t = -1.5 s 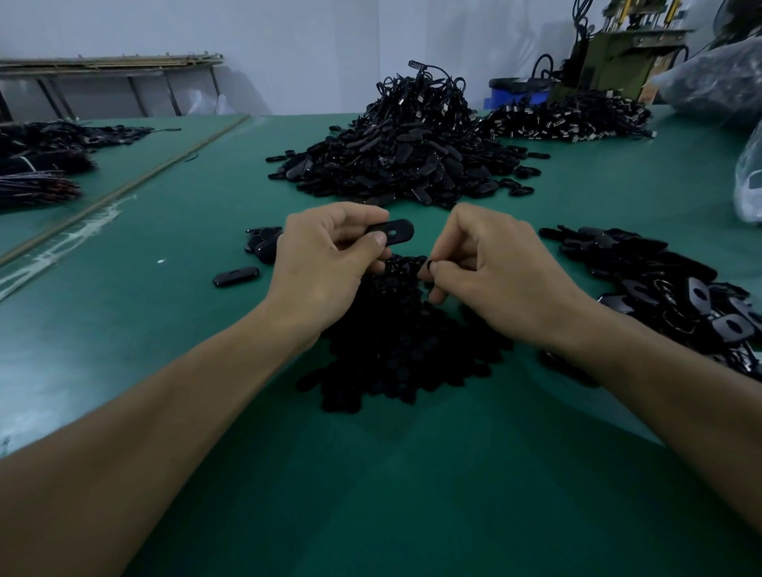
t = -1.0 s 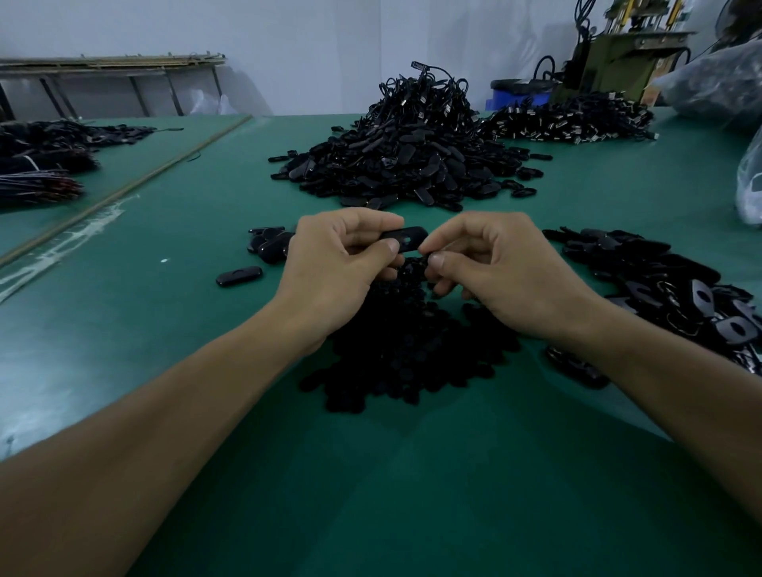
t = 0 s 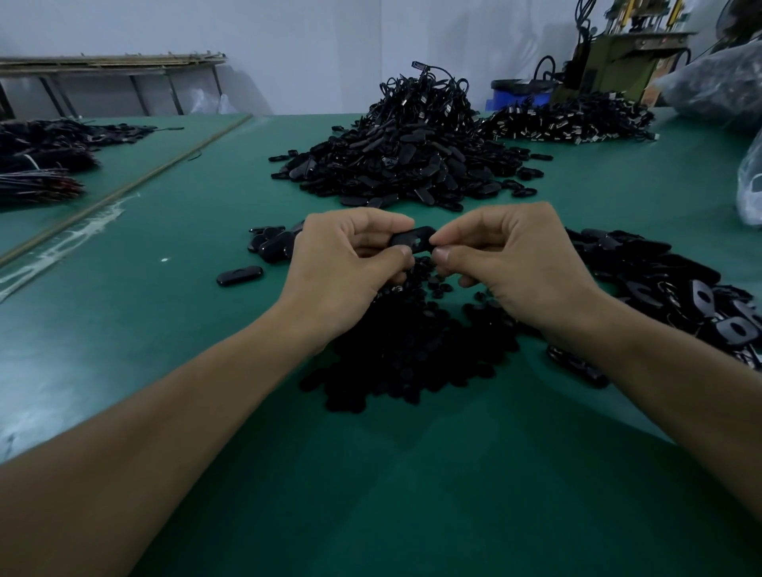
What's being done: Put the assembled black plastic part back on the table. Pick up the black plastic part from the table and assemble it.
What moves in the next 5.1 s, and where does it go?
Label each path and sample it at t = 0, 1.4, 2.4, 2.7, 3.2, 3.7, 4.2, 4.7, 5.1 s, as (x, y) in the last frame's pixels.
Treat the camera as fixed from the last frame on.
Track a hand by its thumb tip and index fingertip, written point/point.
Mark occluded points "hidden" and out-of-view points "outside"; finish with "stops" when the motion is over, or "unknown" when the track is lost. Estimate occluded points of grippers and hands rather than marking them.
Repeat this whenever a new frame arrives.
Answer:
black oval plastic shell: (412, 239) (410, 261) (411, 252) (412, 251) (339, 211) (308, 234) hidden hidden hidden
black oval plastic shell: hidden hidden hidden hidden hidden hidden (467, 232) (425, 248) (422, 240)
left hand: (405, 255)/(411, 228) (414, 266)/(429, 243) (415, 266)/(415, 245) (414, 262)/(412, 244) (331, 210)/(337, 187) (311, 231)/(299, 217) (406, 225)/(408, 239) (407, 243)/(410, 237) (421, 258)/(419, 222)
right hand: (435, 252)/(432, 246) (438, 259)/(440, 261) (424, 258)/(425, 253) (423, 253)/(426, 252) (503, 248)/(483, 254) (501, 286)/(496, 277) (453, 230)/(462, 252) (434, 257)/(415, 239) (433, 254)/(430, 245)

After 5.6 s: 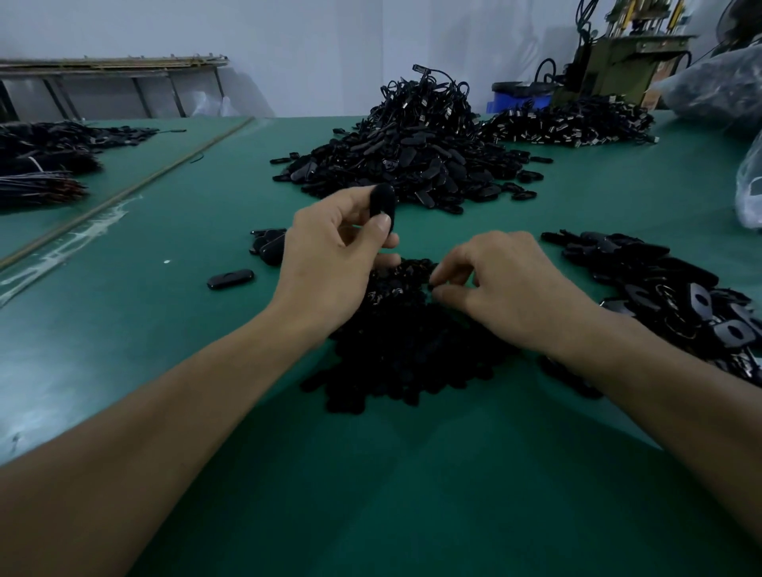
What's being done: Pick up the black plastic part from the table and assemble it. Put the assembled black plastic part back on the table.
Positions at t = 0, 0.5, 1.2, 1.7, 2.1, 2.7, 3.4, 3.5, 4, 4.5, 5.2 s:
black oval plastic shell: (383, 206) (403, 233) (409, 248) (418, 251) (415, 255) (409, 254) (398, 255) (397, 254) (416, 249) (415, 251) (315, 216)
left hand: (381, 221)/(396, 199) (390, 237)/(402, 216) (398, 253)/(406, 239) (415, 264)/(425, 243) (418, 266)/(425, 247) (417, 270)/(428, 244) (412, 262)/(417, 246) (415, 263)/(420, 247) (417, 262)/(417, 242) (420, 267)/(417, 249) (311, 211)/(316, 192)
right hand: (429, 287)/(424, 280) (444, 251)/(438, 266) (434, 254)/(421, 239) (433, 245)/(422, 247) (433, 255)/(422, 258) (424, 252)/(419, 254) (429, 268)/(404, 252) (423, 263)/(402, 249) (426, 254)/(430, 247) (424, 255)/(431, 255) (468, 231)/(480, 212)

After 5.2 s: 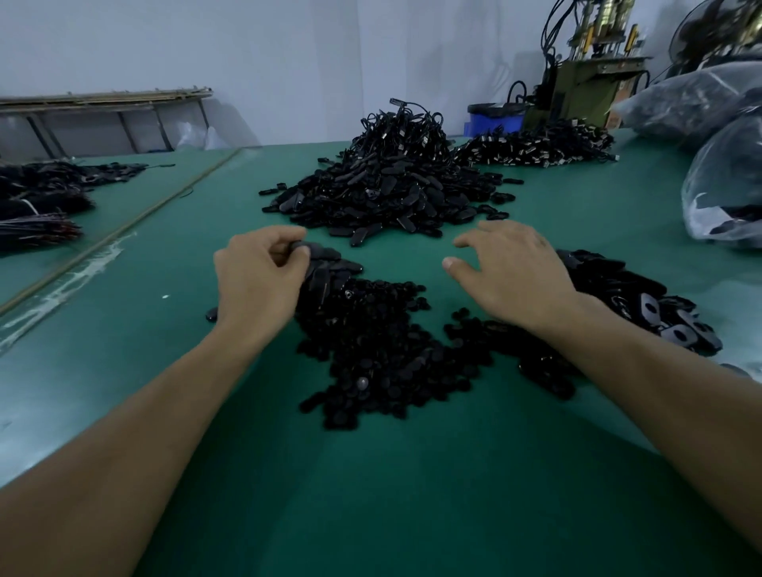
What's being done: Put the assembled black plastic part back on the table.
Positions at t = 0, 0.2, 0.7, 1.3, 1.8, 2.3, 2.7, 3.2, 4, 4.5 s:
black oval plastic shell: hidden hidden hidden hidden (450, 288) (443, 260) (413, 272) (378, 260) (376, 267) (377, 270)
left hand: (301, 245)/(304, 227) (283, 247)/(283, 241) (274, 262)/(271, 254) (330, 251)/(339, 258) (380, 271)/(391, 275) (394, 275)/(393, 258) (398, 275)/(401, 261) (366, 263)/(372, 247) (365, 269)/(370, 254) (367, 273)/(372, 256)
right hand: (445, 255)/(456, 236) (479, 256)/(519, 245) (484, 273)/(496, 263) (455, 284)/(447, 276) (459, 285)/(452, 282) (456, 249)/(443, 246) (421, 269)/(411, 264) (427, 294)/(412, 301) (404, 312)/(400, 318) (412, 284)/(418, 289)

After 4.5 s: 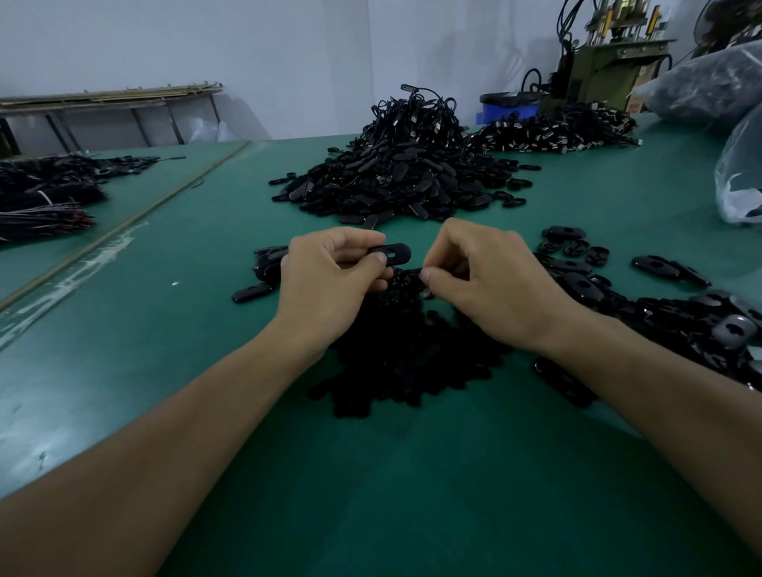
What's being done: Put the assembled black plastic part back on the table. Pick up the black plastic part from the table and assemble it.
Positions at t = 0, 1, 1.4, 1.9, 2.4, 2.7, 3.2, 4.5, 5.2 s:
black oval plastic shell: (389, 253) (407, 258) (412, 261) (409, 268) (405, 266) (398, 266) (409, 261) hidden hidden
left hand: (378, 257)/(384, 239) (400, 267)/(405, 250) (409, 272)/(416, 252) (410, 277)/(420, 259) (414, 279)/(421, 259) (407, 273)/(413, 258) (411, 272)/(413, 254) (320, 236)/(320, 233) (415, 235)/(415, 246)
right hand: (426, 268)/(432, 273) (424, 261)/(420, 259) (428, 260)/(421, 255) (423, 269)/(417, 268) (416, 269)/(422, 264) (427, 268)/(408, 265) (420, 272)/(421, 262) (459, 267)/(469, 249) (422, 242)/(450, 250)

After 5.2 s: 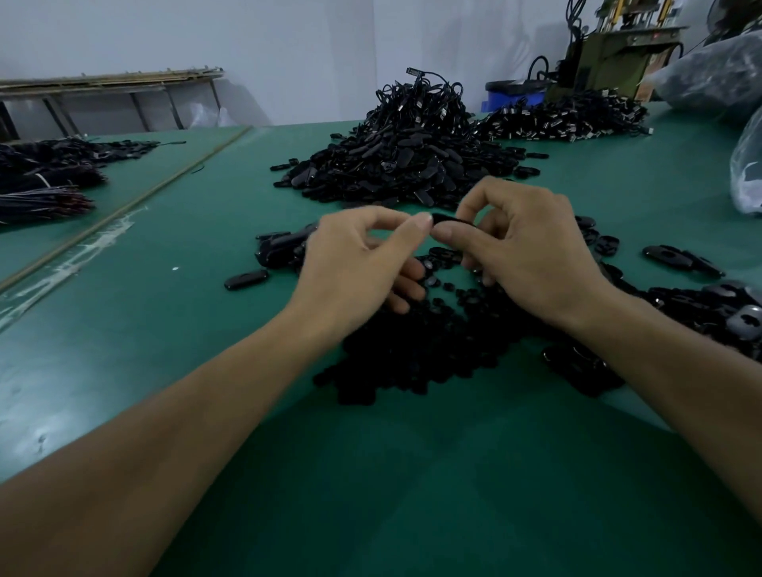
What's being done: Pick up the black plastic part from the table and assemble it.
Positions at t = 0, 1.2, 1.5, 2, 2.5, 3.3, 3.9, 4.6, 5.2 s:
black oval plastic shell: (445, 221) (400, 241) (401, 243) (398, 243) (403, 242) (418, 236) (419, 239) (400, 240) (418, 249)
left hand: (422, 219)/(422, 231) (387, 238)/(392, 227) (386, 239)/(392, 231) (387, 242)/(389, 231) (392, 244)/(394, 232) (414, 249)/(416, 231) (417, 251)/(423, 235) (408, 247)/(406, 237) (416, 260)/(414, 244)
right hand: (430, 227)/(458, 235) (424, 282)/(421, 282) (428, 277)/(427, 287) (435, 254)/(420, 245) (430, 248)/(422, 243) (429, 247)/(433, 240) (432, 248)/(432, 246) (421, 251)/(405, 235) (429, 256)/(429, 251)

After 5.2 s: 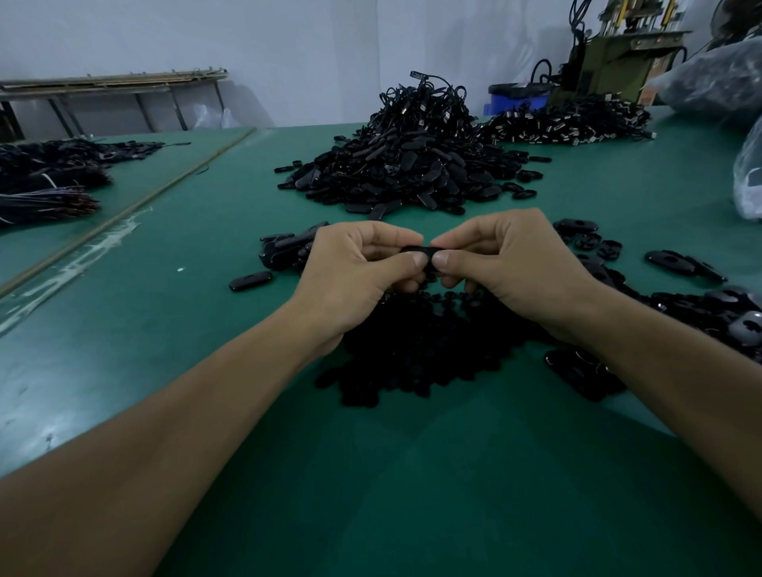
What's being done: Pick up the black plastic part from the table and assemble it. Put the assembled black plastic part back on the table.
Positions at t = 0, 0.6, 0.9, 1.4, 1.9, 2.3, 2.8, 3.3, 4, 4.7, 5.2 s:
black oval plastic shell: (421, 252) (424, 250) (423, 245) (330, 224) (337, 229) hidden hidden hidden hidden hidden hidden
black oval plastic shell: hidden hidden hidden hidden (473, 236) (424, 242) (415, 230) (402, 224) (398, 241) (408, 242) (421, 246)
left hand: (420, 263)/(418, 247) (424, 267)/(419, 254) (424, 260)/(415, 249) (326, 227)/(315, 205) (333, 228)/(330, 213) (413, 245)/(422, 236) (413, 237)/(416, 232) (391, 238)/(404, 210) (388, 245)/(396, 232) (398, 248)/(404, 231) (418, 255)/(426, 239)
right hand: (432, 259)/(432, 254) (435, 257)/(436, 254) (436, 250)/(435, 247) (481, 259)/(494, 273) (476, 231)/(473, 249) (435, 249)/(433, 240) (433, 262)/(421, 264) (425, 287)/(428, 293) (433, 250)/(419, 251) (440, 242)/(426, 235) (434, 241)/(427, 240)

